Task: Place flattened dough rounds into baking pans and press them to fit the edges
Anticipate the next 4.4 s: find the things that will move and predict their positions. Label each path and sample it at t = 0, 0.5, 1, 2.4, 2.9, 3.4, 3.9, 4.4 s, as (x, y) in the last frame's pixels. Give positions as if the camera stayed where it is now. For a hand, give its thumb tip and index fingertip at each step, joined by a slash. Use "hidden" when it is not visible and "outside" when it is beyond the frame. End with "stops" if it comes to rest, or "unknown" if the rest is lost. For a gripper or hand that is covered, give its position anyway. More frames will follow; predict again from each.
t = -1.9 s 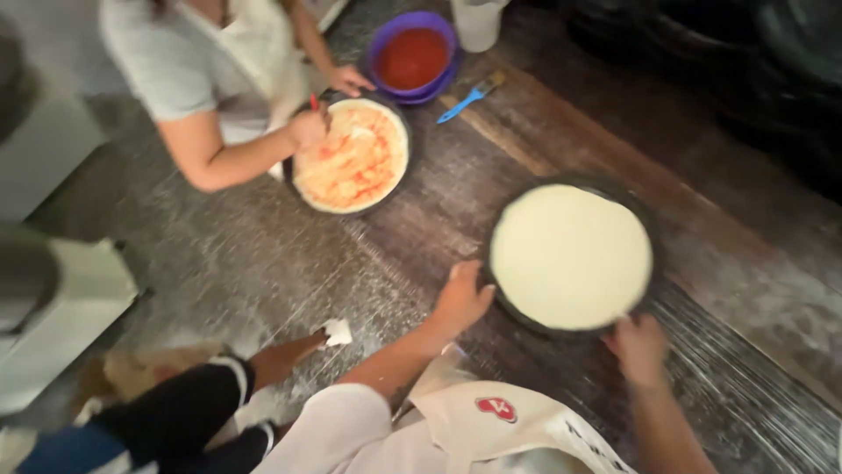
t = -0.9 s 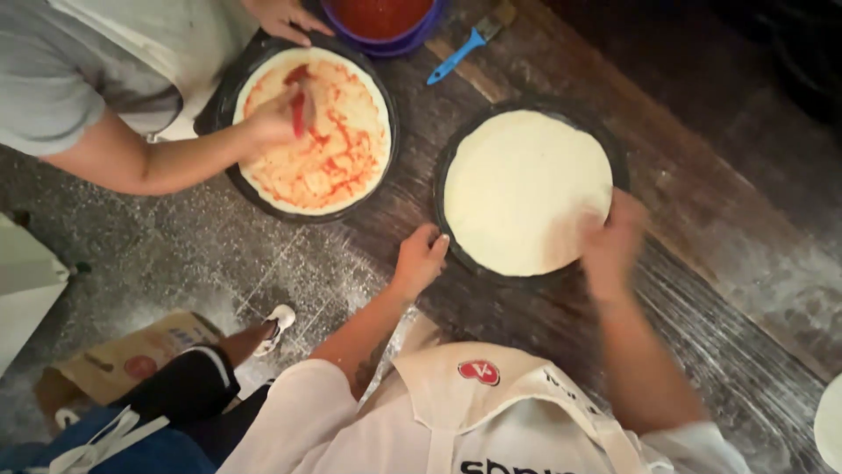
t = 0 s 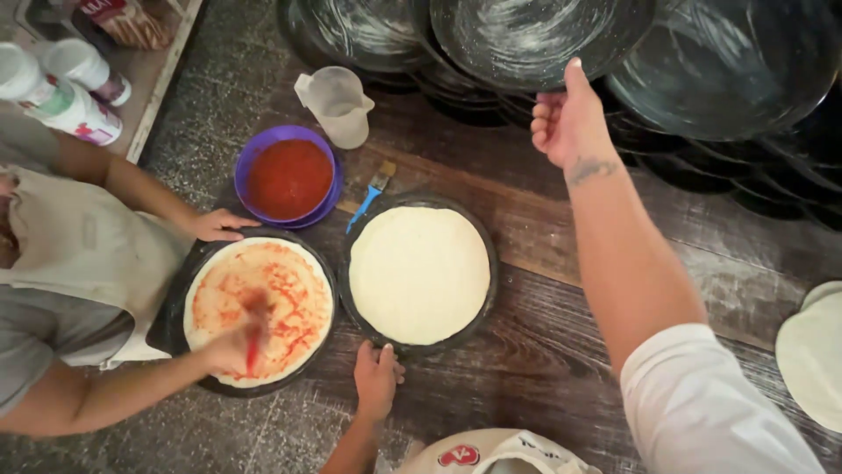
round black baking pan: (542, 24) (573, 218) (580, 370) (590, 372) stops
flattened dough round: hidden hidden outside outside (809, 422) (629, 393) (595, 380) (627, 391)
left hand: (387, 346)/(379, 342) (415, 371)/(416, 375) (512, 358)/(513, 357) outside (631, 352)/(668, 350) (519, 367)/(559, 362) (552, 413)/(540, 398) (659, 383)/(658, 342)
right hand: (579, 59)/(541, 98) (620, 309)/(619, 330) (635, 439)/outside outside (802, 393)/(810, 401) (677, 425)/(648, 415) (637, 423)/(636, 410) (675, 381)/(669, 379)

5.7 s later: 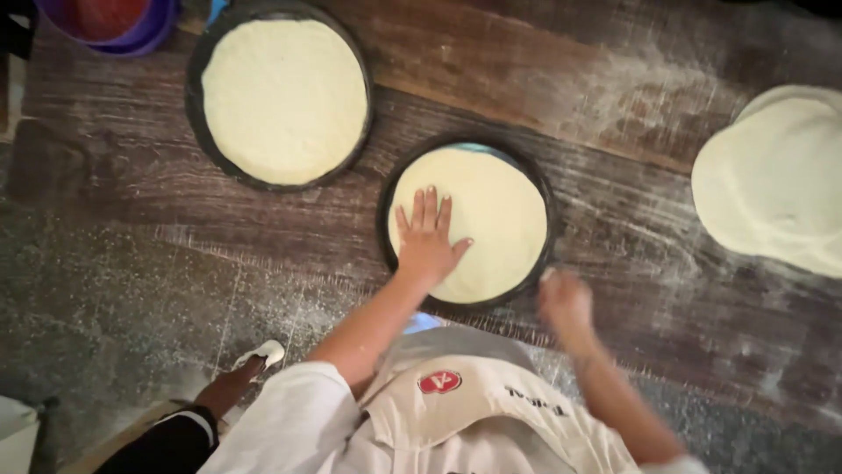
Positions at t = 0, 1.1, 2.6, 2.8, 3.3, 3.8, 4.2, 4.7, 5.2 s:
round black baking pan: (467, 224) (461, 208) (455, 192) (454, 191) (457, 194) (454, 202) (460, 202) (458, 192) (463, 187)
flattened dough round: (468, 224) (463, 208) (456, 192) (453, 191) (456, 194) (452, 202) (459, 201) (452, 195) (458, 191)
left hand: (474, 240)/(447, 198) (530, 192)/(507, 145) (466, 291)/(483, 274) (387, 273)/(388, 260) (388, 251)/(385, 243) (385, 250)/(384, 243) (390, 248)/(389, 241) (384, 249)/(383, 242) (404, 226)/(407, 241)
right hand: (541, 273)/(539, 292) (542, 194)/(551, 206) (537, 201)/(544, 200) (493, 189)/(513, 156) (384, 237)/(380, 192) (390, 221)/(385, 182) (398, 241)/(386, 212) (475, 198)/(498, 163) (494, 220)/(497, 212)

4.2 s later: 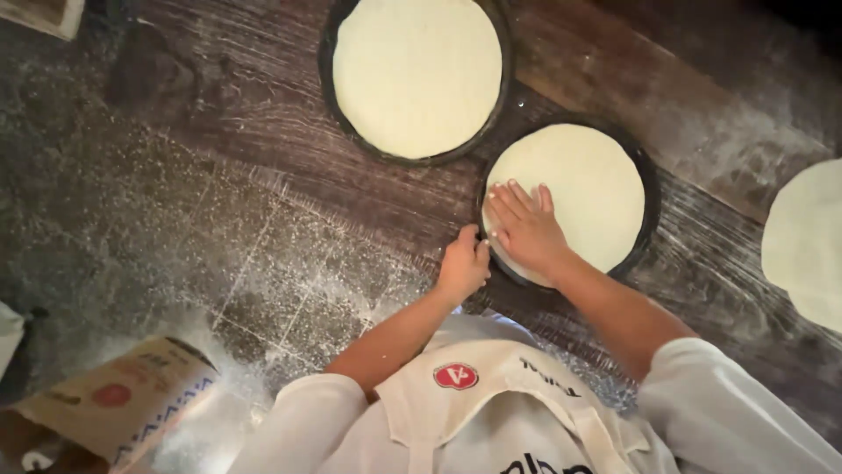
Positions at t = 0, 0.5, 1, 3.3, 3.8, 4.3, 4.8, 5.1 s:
round black baking pan: (567, 205) (568, 195) (565, 190) (415, 55) stops
flattened dough round: (564, 204) (564, 196) (561, 193) (418, 57) stops
round black baking pan: hidden hidden outside (607, 213) (586, 238) stops
left hand: (485, 234)/(479, 226) (484, 234)/(478, 226) (502, 215)/(496, 230) unknown
right hand: (493, 228)/(486, 197) (593, 206)/(628, 178) (598, 231)/(597, 224) (577, 306)/(582, 310) (830, 304)/(814, 306) outside outside outside

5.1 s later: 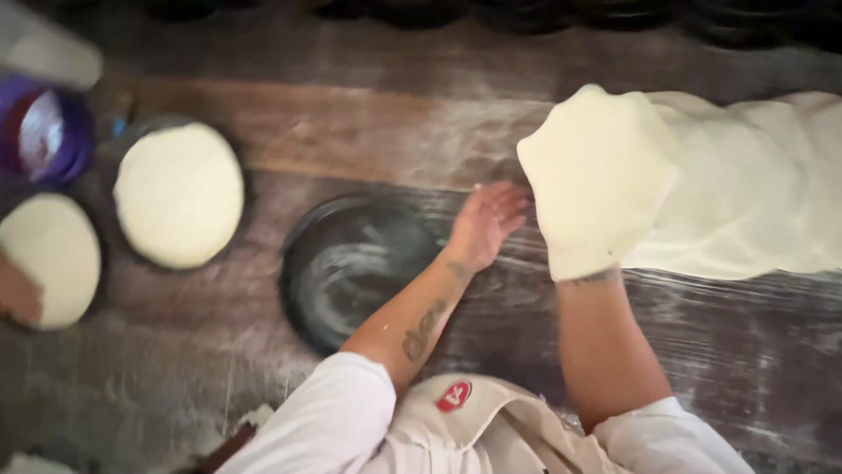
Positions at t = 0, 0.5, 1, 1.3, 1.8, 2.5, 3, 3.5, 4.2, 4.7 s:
round black baking pan: (360, 274) (360, 274) (360, 274) (360, 274) (360, 274) (360, 274) (368, 281) (368, 284) (330, 287) (317, 277)
flattened dough round: (595, 178) (341, 346) (350, 285) (355, 293) (352, 292) (353, 289) (350, 286) (342, 295) (316, 296) (306, 281)
left hand: (484, 189)/(513, 187) (238, 317)/(306, 313) (329, 303)/(343, 300) (336, 322)/(336, 308) (317, 270)/(311, 248) (361, 274)/(365, 261) (418, 326)/(424, 279) (384, 315)/(375, 271) (390, 309)/(379, 260) (387, 304)/(382, 257)
right hand: (594, 167)/(548, 145) (418, 275)/(396, 260) (405, 304)/(401, 293) (406, 326)/(425, 310) (416, 293)/(429, 283) (456, 277)/(468, 274) (460, 270)/(469, 273) (460, 268)/(473, 278) (439, 324)/(441, 335) (391, 339)/(397, 349)

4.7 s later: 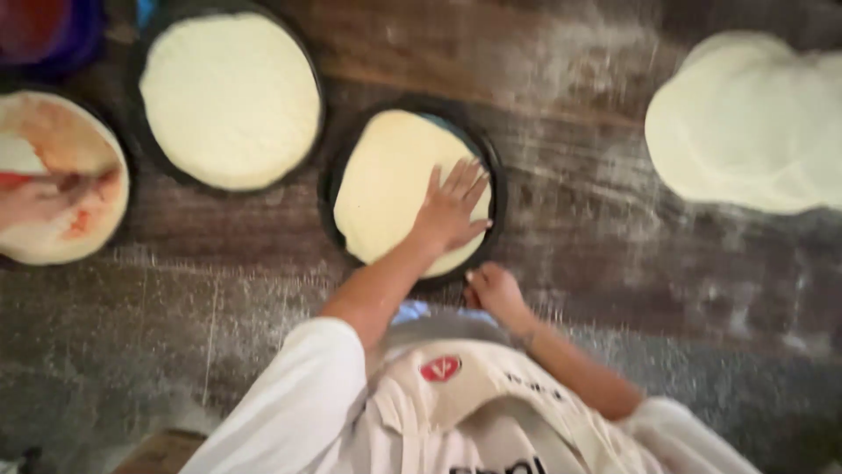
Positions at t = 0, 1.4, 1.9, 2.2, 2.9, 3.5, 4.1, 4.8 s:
round black baking pan: (413, 192) (412, 195) (413, 194) (406, 187) (405, 187) (404, 192) (407, 190) (417, 216)
flattened dough round: (412, 192) (410, 193) (411, 191) (407, 184) (406, 187) (406, 193) (409, 192) (415, 216)
left hand: (493, 221)/(485, 173) (455, 175)/(426, 132) (431, 170)/(395, 126) (444, 167)/(413, 117) (455, 248)/(479, 212) (450, 250)/(477, 219) (449, 261)/(473, 240) (403, 233)/(373, 192)
right hand: (478, 263)/(480, 274) (494, 193)/(506, 198) (497, 173)/(506, 172) (494, 192)/(500, 190) (487, 183)/(496, 189) (491, 178)/(502, 184) (500, 170)/(507, 166) (506, 240)/(509, 253)

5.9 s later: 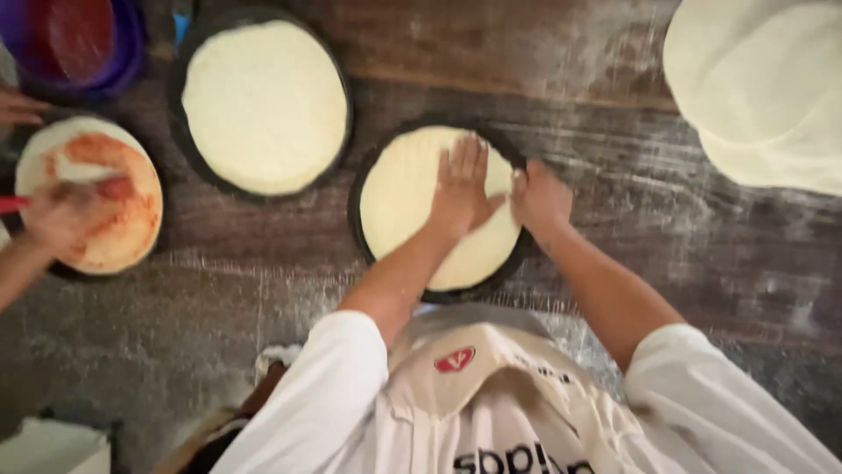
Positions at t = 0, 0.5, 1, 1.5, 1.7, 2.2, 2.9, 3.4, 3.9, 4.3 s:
left hand: (509, 198)/(483, 148) (484, 196)/(465, 150) (449, 165)/(421, 132) (514, 204)/(508, 158) (512, 254)/(523, 226) (379, 280)/(369, 267) (376, 267)/(378, 266) (429, 316)/(430, 286) (446, 297)/(445, 293) (442, 298)/(440, 294)
right hand: (518, 172)/(527, 173) (515, 171)/(527, 180) (513, 171)/(529, 176) (523, 169)/(529, 169) (523, 166)/(530, 166) (397, 207)/(390, 164) (393, 267)/(387, 230) (473, 264)/(473, 238) (457, 295)/(457, 291) (475, 299)/(475, 287)

